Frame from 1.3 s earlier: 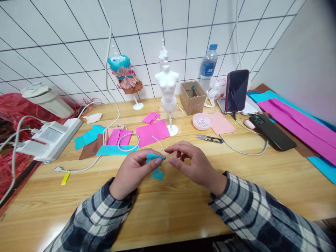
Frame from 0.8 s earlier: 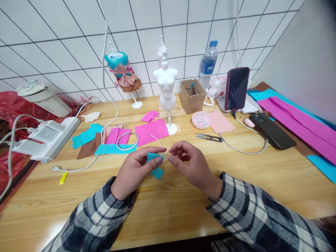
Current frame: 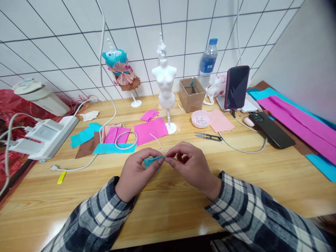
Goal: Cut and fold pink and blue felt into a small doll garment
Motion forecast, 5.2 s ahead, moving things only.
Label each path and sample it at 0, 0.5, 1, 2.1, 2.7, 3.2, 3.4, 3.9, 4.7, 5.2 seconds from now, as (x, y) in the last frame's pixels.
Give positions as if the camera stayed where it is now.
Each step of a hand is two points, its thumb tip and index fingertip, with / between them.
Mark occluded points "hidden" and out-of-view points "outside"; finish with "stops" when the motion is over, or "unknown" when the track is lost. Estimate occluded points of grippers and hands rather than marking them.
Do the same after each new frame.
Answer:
narrow blue felt strip: (153, 161) (155, 159) (156, 162) (156, 175) (152, 167) (152, 171) (151, 171) (155, 171) (182, 159) (180, 159)
left hand: (163, 159)/(163, 160) (164, 159)/(164, 160) (165, 159)/(166, 160) (162, 157)/(170, 156) (159, 152)/(162, 156) (161, 153)/(163, 157) (161, 153)/(162, 159) (168, 162)/(167, 164) (168, 171)/(171, 166) (166, 166)/(167, 165)
right hand: (166, 160)/(167, 158) (170, 158)/(167, 159) (168, 157)/(167, 155) (172, 157)/(170, 159) (173, 157)/(163, 149) (174, 158)/(163, 157) (175, 156)/(164, 154) (169, 167)/(166, 167) (200, 160)/(198, 160) (200, 158)/(199, 158)

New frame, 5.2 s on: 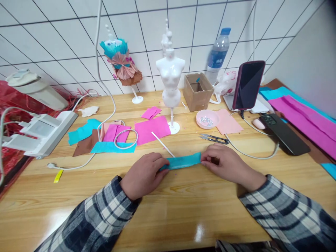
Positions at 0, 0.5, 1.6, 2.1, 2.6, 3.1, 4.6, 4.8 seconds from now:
left hand: (167, 169)/(169, 167) (164, 171)/(166, 168) (165, 160)/(162, 164) (165, 160)/(162, 164) (166, 160)/(160, 164) (166, 160)/(161, 164) (168, 172)/(181, 163) (175, 176)/(181, 164)

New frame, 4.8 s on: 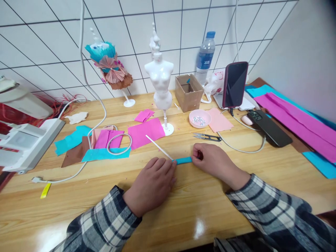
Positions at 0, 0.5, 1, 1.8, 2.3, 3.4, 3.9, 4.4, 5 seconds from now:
narrow blue felt strip: (182, 161) (184, 161) (182, 161) (179, 163) (179, 161) (174, 160) (176, 162) (174, 163) (175, 166)
left hand: (172, 177)/(177, 165) (179, 181)/(180, 163) (185, 180)/(185, 162) (191, 181)/(190, 166) (190, 181)/(192, 162) (187, 186)/(181, 165) (186, 187)/(176, 164) (182, 189)/(172, 164) (162, 172)/(161, 166)
right hand: (196, 157)/(198, 159) (196, 157)/(198, 159) (195, 158)/(197, 158) (196, 158)/(198, 158) (203, 153)/(198, 144) (193, 179)/(185, 158) (193, 179)/(185, 158) (193, 179)/(185, 158) (190, 177)/(185, 160)

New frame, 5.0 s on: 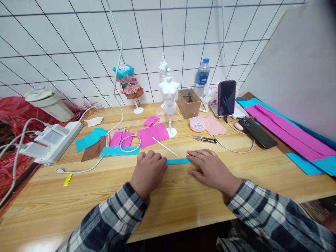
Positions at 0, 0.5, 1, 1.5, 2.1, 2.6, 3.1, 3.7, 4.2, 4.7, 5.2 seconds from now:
narrow blue felt strip: (178, 162) (179, 165) (173, 159) (175, 160) (202, 168) (171, 162) (177, 164) (174, 165) (176, 170) (176, 165) (175, 167)
pink felt rectangle: (153, 135) (153, 135) (153, 135) (153, 134) (175, 153) (173, 151) (173, 151) (173, 151) (172, 154) stops
white tape backing strip: (165, 147) (165, 147) (165, 147) (166, 147) hidden hidden hidden hidden hidden hidden (188, 137)
left hand: (167, 166)/(166, 162) (177, 173)/(175, 163) (169, 161)/(166, 163) (150, 149)/(151, 142) (168, 167)/(172, 161) (165, 160)/(163, 167) (165, 165)/(162, 169) (161, 166)/(157, 168) (158, 163)/(161, 161) (159, 162)/(162, 161) (156, 166)/(162, 161)
right hand: (191, 171)/(186, 157) (188, 164)/(187, 158) (180, 162)/(178, 158) (187, 158)/(182, 160) (210, 163)/(203, 167) (178, 161)/(177, 164) (188, 161)/(188, 160) (190, 163)/(191, 161) (188, 164)/(185, 165) (188, 159)/(184, 160) (187, 162)/(185, 162)

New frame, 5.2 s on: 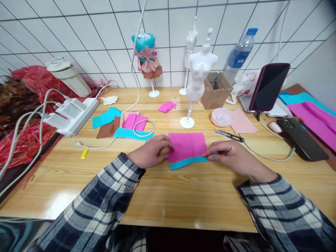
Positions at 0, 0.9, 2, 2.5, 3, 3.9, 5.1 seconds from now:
narrow blue felt strip: (190, 161) (186, 157) (188, 161) (189, 161) (192, 162) (204, 161) (200, 158)
left hand: (168, 155)/(175, 151) (172, 156)/(174, 152) (173, 149)/(174, 153) (168, 157)/(174, 152) (177, 159)/(174, 150) (174, 157)/(175, 150) (169, 148)/(171, 144)
right hand: (205, 158)/(202, 158) (201, 157)/(198, 159) (204, 159)/(200, 161) (204, 157)/(199, 158) (203, 161)/(200, 159) (208, 162)/(206, 156) (208, 151)/(203, 152)

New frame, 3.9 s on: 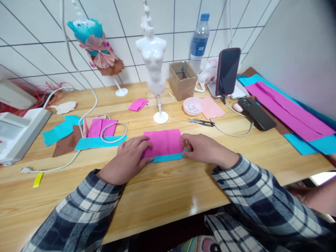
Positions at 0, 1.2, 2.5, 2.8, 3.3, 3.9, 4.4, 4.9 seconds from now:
narrow blue felt strip: (167, 158) (159, 157) (212, 131) stops
thin white tape roll: (113, 132) (113, 132) (113, 132) (113, 132) (112, 135) (114, 134) (127, 131) (155, 134)
white tape backing strip: hidden hidden (189, 123) (178, 119) (194, 89) (182, 70) hidden hidden
left hand: (152, 157)/(153, 149) (145, 150)/(148, 145) (151, 148)/(154, 145) (134, 141)/(139, 139) (110, 146)/(111, 144) (122, 139)/(125, 142) (131, 140)/(127, 118) (161, 148)/(167, 140)
right hand: (186, 154)/(184, 148) (184, 143)/(181, 145) (208, 126)/(203, 122) (184, 123)/(186, 123) (195, 92)/(196, 97) (187, 73)/(186, 67) (193, 90)/(187, 66) (167, 145)/(163, 134)

